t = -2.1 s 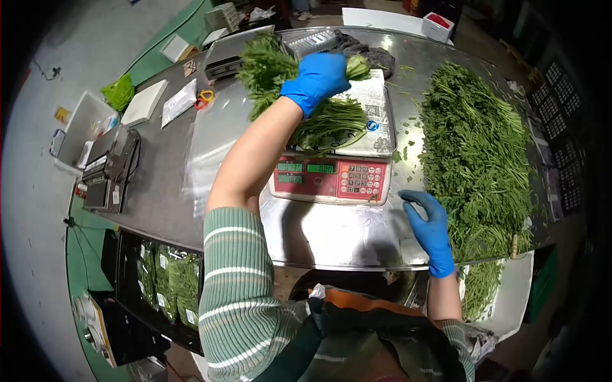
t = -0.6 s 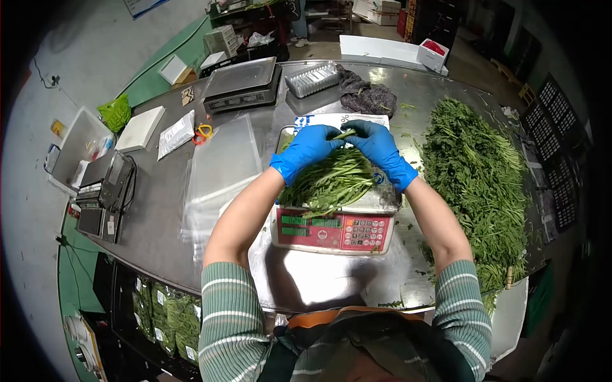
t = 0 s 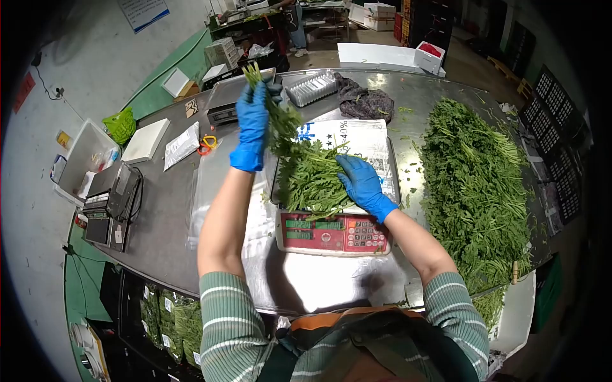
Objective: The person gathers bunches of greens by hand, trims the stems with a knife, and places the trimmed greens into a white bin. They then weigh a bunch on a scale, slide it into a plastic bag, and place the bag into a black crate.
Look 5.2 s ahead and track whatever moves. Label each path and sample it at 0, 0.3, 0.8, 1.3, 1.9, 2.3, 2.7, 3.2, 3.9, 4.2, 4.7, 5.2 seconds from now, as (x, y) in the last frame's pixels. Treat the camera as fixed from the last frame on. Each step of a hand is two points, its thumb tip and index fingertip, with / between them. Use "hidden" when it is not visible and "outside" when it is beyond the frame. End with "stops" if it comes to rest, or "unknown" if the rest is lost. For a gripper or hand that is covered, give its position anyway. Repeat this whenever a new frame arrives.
bunch of leafy greens: (314, 178) (322, 178) (326, 187) (340, 174) (333, 183) (332, 197) (174, 224) (135, 267) (151, 275) (152, 275) (153, 275) (158, 272)
small bunch of leafy greens: (273, 110) (280, 212) (329, 290) stops
white printed sack sheet: (354, 148) (354, 148) (355, 158) (367, 168) (361, 177) (353, 177) (200, 188) (152, 239) (172, 247) (176, 245) (178, 246) (182, 245)
left hand: (263, 85)/(272, 79) (321, 219)/(323, 209) (342, 149)/(328, 136) (362, 152)/(352, 150) (350, 203)/(348, 173) (330, 201)/(335, 177) (191, 223)/(177, 202) (144, 265)/(131, 246) (163, 275)/(149, 254) (166, 275)/(151, 253) (167, 275)/(153, 252) (173, 270)/(159, 250)
right hand: (340, 175)/(340, 158) (376, 155)/(378, 144) (350, 216)/(353, 204) (361, 173)/(363, 170) (360, 172)/(363, 168) (379, 170)/(382, 160) (250, 185)/(252, 180) (232, 202)/(235, 200) (222, 191)/(225, 190) (219, 211)/(222, 207) (220, 202)/(222, 200) (212, 202)/(216, 198)

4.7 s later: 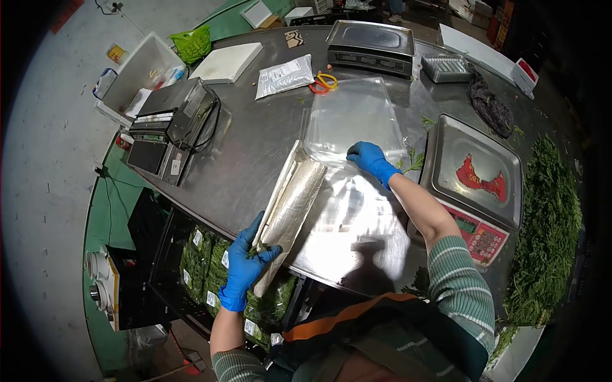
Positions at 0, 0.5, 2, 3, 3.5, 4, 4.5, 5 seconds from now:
bunch of leafy greens: (258, 249) (264, 243) (269, 239) (263, 249) (272, 252) (307, 247) (305, 215) (289, 185)
white printed sack sheet: (292, 206) (293, 205) (297, 200) (276, 206) (283, 203) (297, 211) (316, 219) (300, 196)
clear plastic bag: (352, 124) (354, 123) (358, 127) (314, 159) (304, 201) (308, 207) (298, 211) (291, 220)
left hand: (281, 250)/(263, 215) (288, 243)/(270, 211) (290, 242)/(273, 209) (270, 255)/(269, 225) (278, 256)/(275, 233) (294, 252)/(291, 239) (254, 228)/(260, 201) (226, 212)/(241, 180)
right hand: (348, 159)/(349, 157) (343, 158)/(347, 154) (349, 172)/(351, 169) (319, 175)/(321, 170) (276, 218)/(278, 213) (319, 247)/(328, 216) (338, 196)/(331, 181) (329, 185)/(309, 148)

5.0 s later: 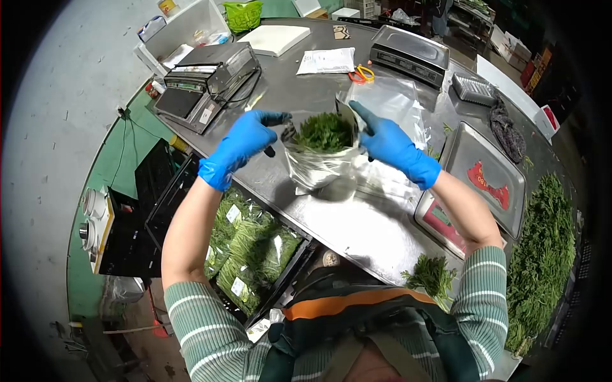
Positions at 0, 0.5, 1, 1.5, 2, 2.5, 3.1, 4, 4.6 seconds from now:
bunch of leafy greens: (324, 136) (334, 144) (335, 178) (335, 180) (337, 186) (331, 189) (271, 197) hidden hidden
white printed sack sheet: (322, 162) (450, 20) (438, 140) (438, 140) (438, 140) (438, 140) (438, 140) (496, 170) (499, 178)
clear plastic bag: (322, 160) (332, 147) (336, 186) (337, 191) (338, 194) (329, 192) (261, 203) hidden hidden
left hand: (269, 135)/(289, 113) (299, 105)/(317, 86) (353, 232)/(359, 201) (323, 249)/(341, 225) (321, 252)/(336, 239) (298, 198)/(303, 210) (266, 225)/(252, 213) (359, 168)/(357, 148) (390, 166)/(385, 137)
right hand: (364, 134)/(353, 101) (526, 59)/(529, 43) (411, 211)/(407, 199) (367, 245)/(366, 244) (389, 231)/(377, 225) (362, 186)/(368, 189) (294, 192)/(289, 189) (517, 216)/(526, 211) (402, 170)/(416, 161)

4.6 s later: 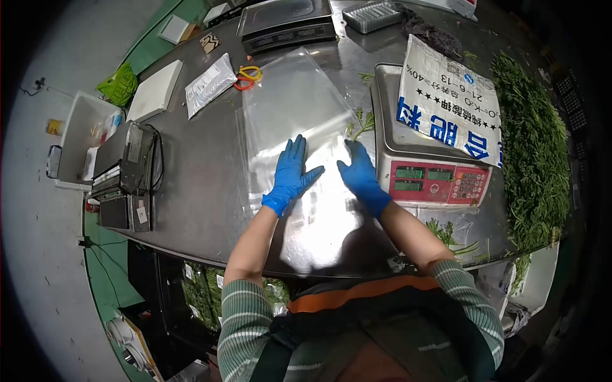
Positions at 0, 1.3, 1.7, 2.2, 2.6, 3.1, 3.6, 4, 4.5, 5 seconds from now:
stack of clear plastic bags: (296, 129) (291, 132) (285, 124) (287, 124) (287, 130) (278, 130) (280, 132) (288, 134) (272, 130) (274, 130)
small orange-brown scraps: hidden hidden hidden hidden (335, 138) (338, 135) (349, 142) (349, 142) (316, 154) (312, 154)
left hand: (323, 169)/(302, 139) (335, 180)/(316, 139) (283, 140)/(281, 136) (299, 157)/(295, 153) (317, 169)/(312, 158) (276, 168)/(280, 160) (288, 173)/(289, 163) (310, 189)/(298, 159) (265, 172)/(267, 159) (267, 174)/(271, 162)
right hand: (339, 163)/(348, 142) (325, 147)/(328, 147) (325, 148)/(322, 140) (343, 183)/(356, 157) (315, 163)/(312, 164) (332, 143)/(333, 135) (322, 180)/(334, 163) (315, 156)/(312, 160) (316, 142)/(323, 126) (314, 161)/(302, 142)

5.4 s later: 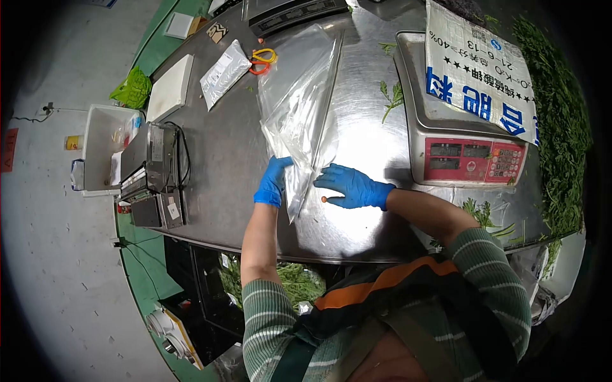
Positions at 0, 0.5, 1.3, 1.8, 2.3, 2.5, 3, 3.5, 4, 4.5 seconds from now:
small bunch of leafy greens: (483, 217) (483, 217) (483, 217) (483, 217) (483, 217) (480, 228) (463, 224) (499, 129) (487, 93) (488, 94)
stack of clear plastic bags: (300, 115) (396, 163) stops
left hand: (294, 158)/(298, 147) (311, 172)/(309, 149) (402, 195)/(407, 177) (453, 209)/(456, 206) (433, 312)/(434, 301) (493, 259)/(506, 235) (486, 237)/(490, 229) (538, 145)/(528, 120) (513, 100)/(506, 71) unknown
right hand: (331, 198)/(317, 182) (348, 273)/(337, 260) (390, 272)/(398, 262) (511, 259)/(517, 250) (503, 205)/(501, 196) (506, 203)/(500, 195) unknown

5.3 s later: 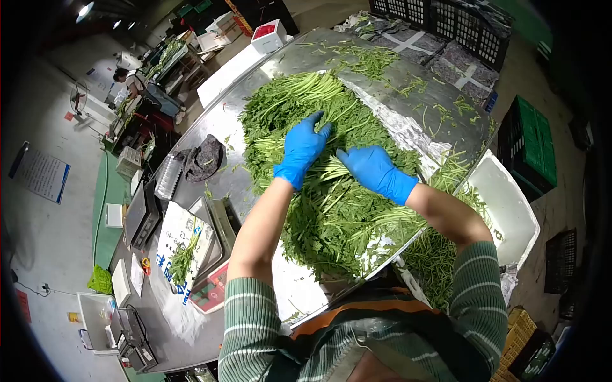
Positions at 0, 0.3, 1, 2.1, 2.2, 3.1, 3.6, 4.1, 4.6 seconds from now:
bunch of long-stemmed greens: (316, 167) (322, 162) (323, 152) (253, 249) (244, 261) (237, 263) (239, 261) (258, 249) (250, 217)
handful of leafy greens: hidden hidden hidden hidden hidden (306, 230) (306, 243) (333, 192) (405, 164)
left hand: (332, 129)/(320, 115) (323, 144)/(323, 138) (336, 143)/(331, 135) (257, 232)/(262, 216) (245, 246)/(249, 231) (243, 251)/(250, 241) (244, 250)/(251, 240) (270, 231)/(280, 221) (258, 182)/(270, 167)
right hand: (356, 162)/(342, 151) (368, 153)/(352, 137) (352, 148)/(336, 134) (256, 221)/(253, 206) (275, 224)/(269, 207) (310, 229)/(289, 205) (308, 242)/(297, 234) (315, 152)/(311, 152) (425, 83)/(414, 96)

